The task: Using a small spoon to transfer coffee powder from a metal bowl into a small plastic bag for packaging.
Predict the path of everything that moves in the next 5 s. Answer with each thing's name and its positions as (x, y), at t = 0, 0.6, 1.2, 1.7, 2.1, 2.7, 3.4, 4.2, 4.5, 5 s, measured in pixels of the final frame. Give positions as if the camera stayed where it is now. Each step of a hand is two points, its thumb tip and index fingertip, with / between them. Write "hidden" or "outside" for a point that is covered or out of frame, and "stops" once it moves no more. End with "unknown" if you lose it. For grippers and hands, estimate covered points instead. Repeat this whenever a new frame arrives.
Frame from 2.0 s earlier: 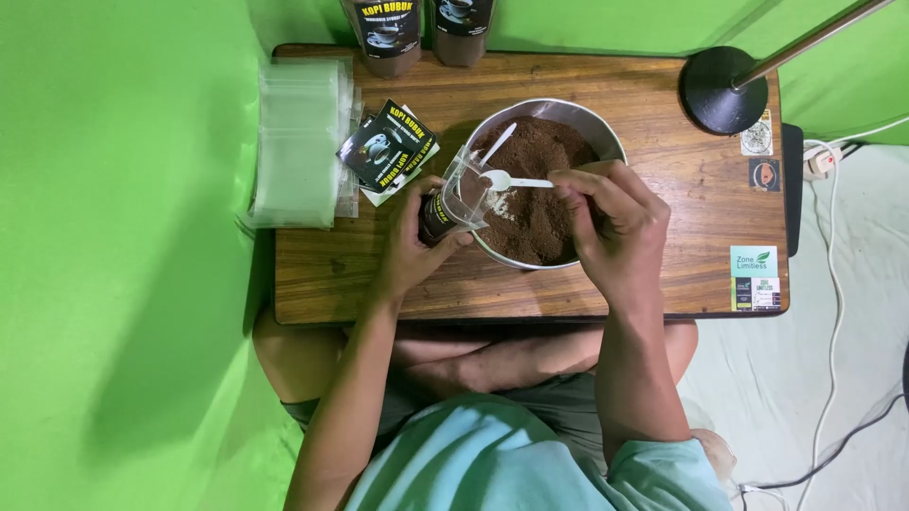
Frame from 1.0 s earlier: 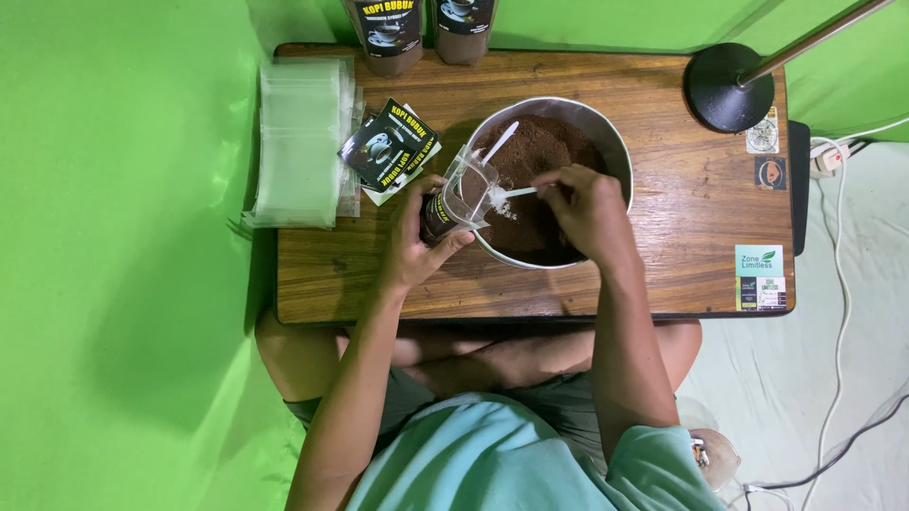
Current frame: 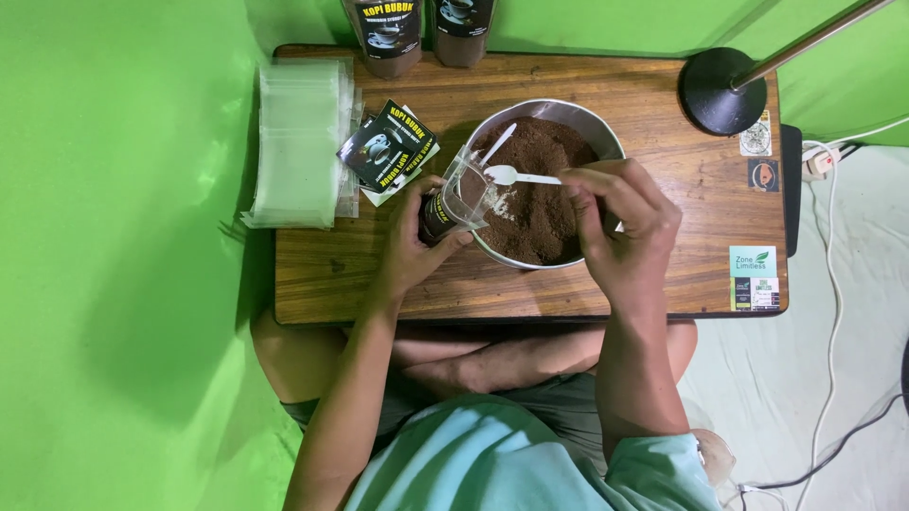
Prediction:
small white plastic spoon: (520, 177) (503, 191) (540, 176) (515, 180) (511, 180) (511, 204) (546, 177) (513, 180) (533, 162) (505, 201)
right hand: (574, 178)/(559, 176) (536, 193)/(525, 190) (582, 178)/(575, 171) (564, 177)/(554, 177) (567, 179)/(548, 179) (546, 202)/(532, 200) (592, 176)/(588, 170) (567, 181)/(551, 178) (595, 169)/(573, 163) (538, 203)/(526, 203)

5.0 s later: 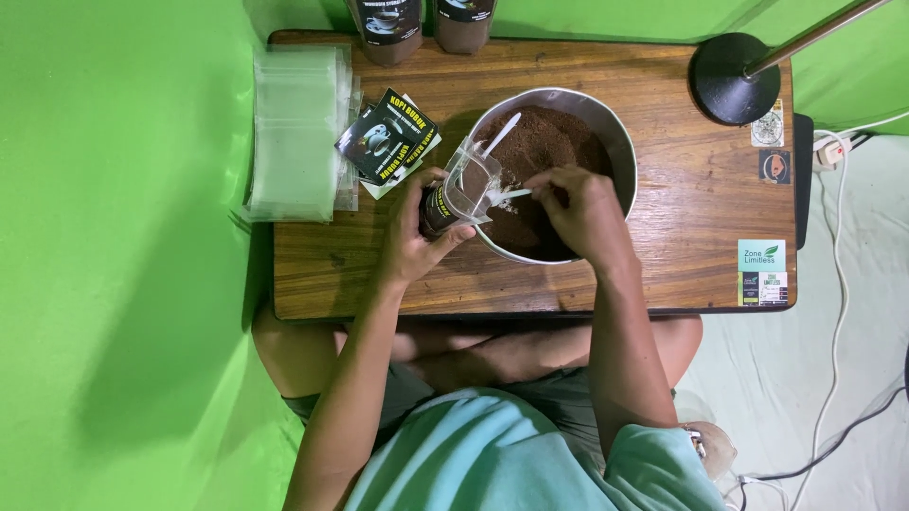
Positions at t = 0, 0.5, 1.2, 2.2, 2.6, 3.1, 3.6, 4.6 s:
small white plastic spoon: (510, 194) (559, 162) (518, 171) (516, 200) (534, 189) (527, 165) (518, 169) (514, 210)
right hand: (543, 197)/(531, 196) (608, 161)/(601, 155) (575, 171)/(559, 169) (550, 199)/(537, 194) (577, 191)/(560, 186) (579, 166)/(565, 162) (580, 169)/(553, 163) (549, 209)/(534, 206)

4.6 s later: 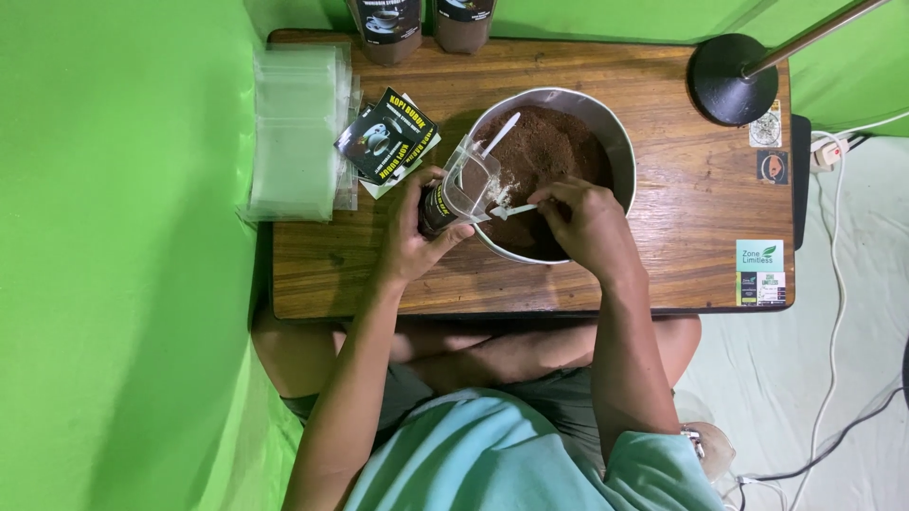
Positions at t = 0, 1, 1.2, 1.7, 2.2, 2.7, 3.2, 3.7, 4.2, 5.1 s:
small white plastic spoon: (514, 210) (519, 163) (519, 161) (523, 162) (547, 155) (529, 198) (551, 159) (519, 162) (541, 145) (535, 172)
right hand: (548, 209)/(534, 206) (576, 162)/(557, 160) (574, 162)/(555, 159) (589, 165)/(561, 159) (600, 157)/(580, 155) (567, 198)/(553, 194) (605, 155)/(591, 151) (582, 163)/(555, 158) (606, 154)/(579, 148) (584, 171)/(570, 165)

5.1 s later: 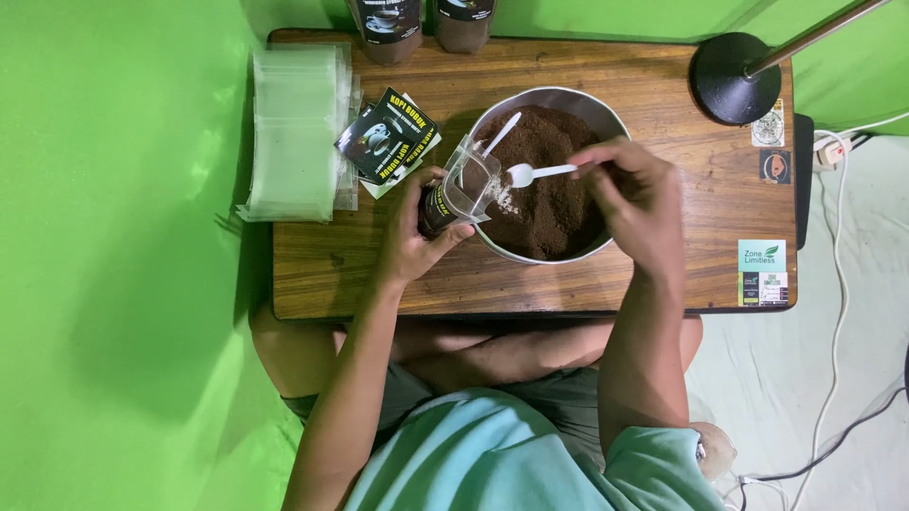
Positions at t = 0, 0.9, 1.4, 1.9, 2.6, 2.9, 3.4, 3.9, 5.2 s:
small white plastic spoon: (538, 172) (543, 152) (507, 202) (557, 165) (521, 167) (520, 168) (525, 188) (526, 195) (532, 176)
right hand: (588, 171)/(574, 165) (605, 160)/(583, 157) (542, 199)/(526, 197) (603, 160)/(596, 157) (578, 163)/(559, 164) (584, 167)/(557, 166) (570, 187)/(551, 181) (569, 193)/(551, 190) (569, 180)/(553, 175)

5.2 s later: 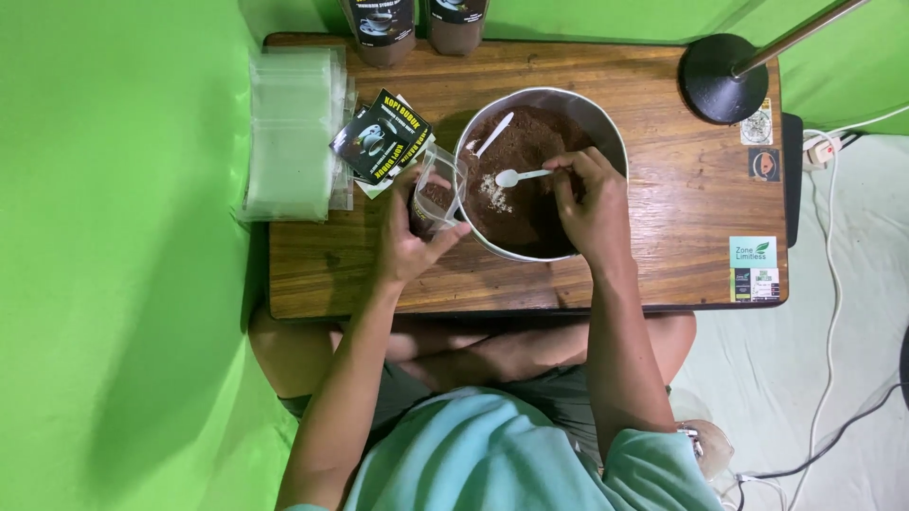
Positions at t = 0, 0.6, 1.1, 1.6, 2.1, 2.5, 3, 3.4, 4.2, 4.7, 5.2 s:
small white plastic spoon: (523, 176) (504, 172) hidden hidden hidden hidden hidden hidden (423, 194) hidden hidden
left hand: (474, 221)/(438, 169) (459, 218)/(453, 172) (457, 225)/(451, 186) (455, 226)/(457, 193) (455, 225)/(447, 181) (452, 216)/(442, 167) (458, 214)/(442, 172) (454, 216)/(447, 182) (463, 213)/(436, 164) (456, 204)/(418, 161) (469, 215)/(421, 159)
right hand: (559, 179)/(543, 174) (566, 146)/(553, 156) (476, 188)/(492, 212) (470, 179)/(482, 194) (487, 168)/(506, 190) (485, 177)/(478, 187) (497, 169)/(505, 183) (485, 184)/(487, 204) (473, 157)/(474, 182) (467, 167)/(459, 171) (431, 192)/(437, 189)

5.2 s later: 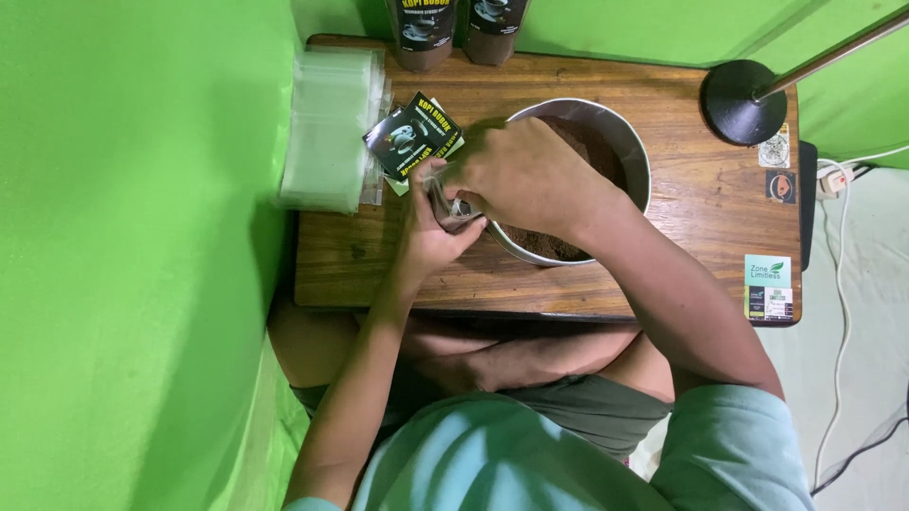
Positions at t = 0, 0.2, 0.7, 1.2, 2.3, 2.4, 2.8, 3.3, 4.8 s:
left hand: (491, 219)/(450, 163) (472, 212)/(456, 172) (475, 219)/(459, 172) (477, 220)/(462, 189) (488, 220)/(470, 185) (484, 221)/(468, 189) (485, 221)/(466, 186) (476, 220)/(461, 178) (469, 202)/(452, 177)
right hand: (465, 189)/(471, 187) (506, 181)/(512, 181) (489, 147)/(507, 175) (507, 178)/(514, 184) (493, 173)/(498, 175) (482, 180)/(486, 183) (484, 178)/(488, 179) (493, 152)/(482, 166) (474, 173)/(470, 164)

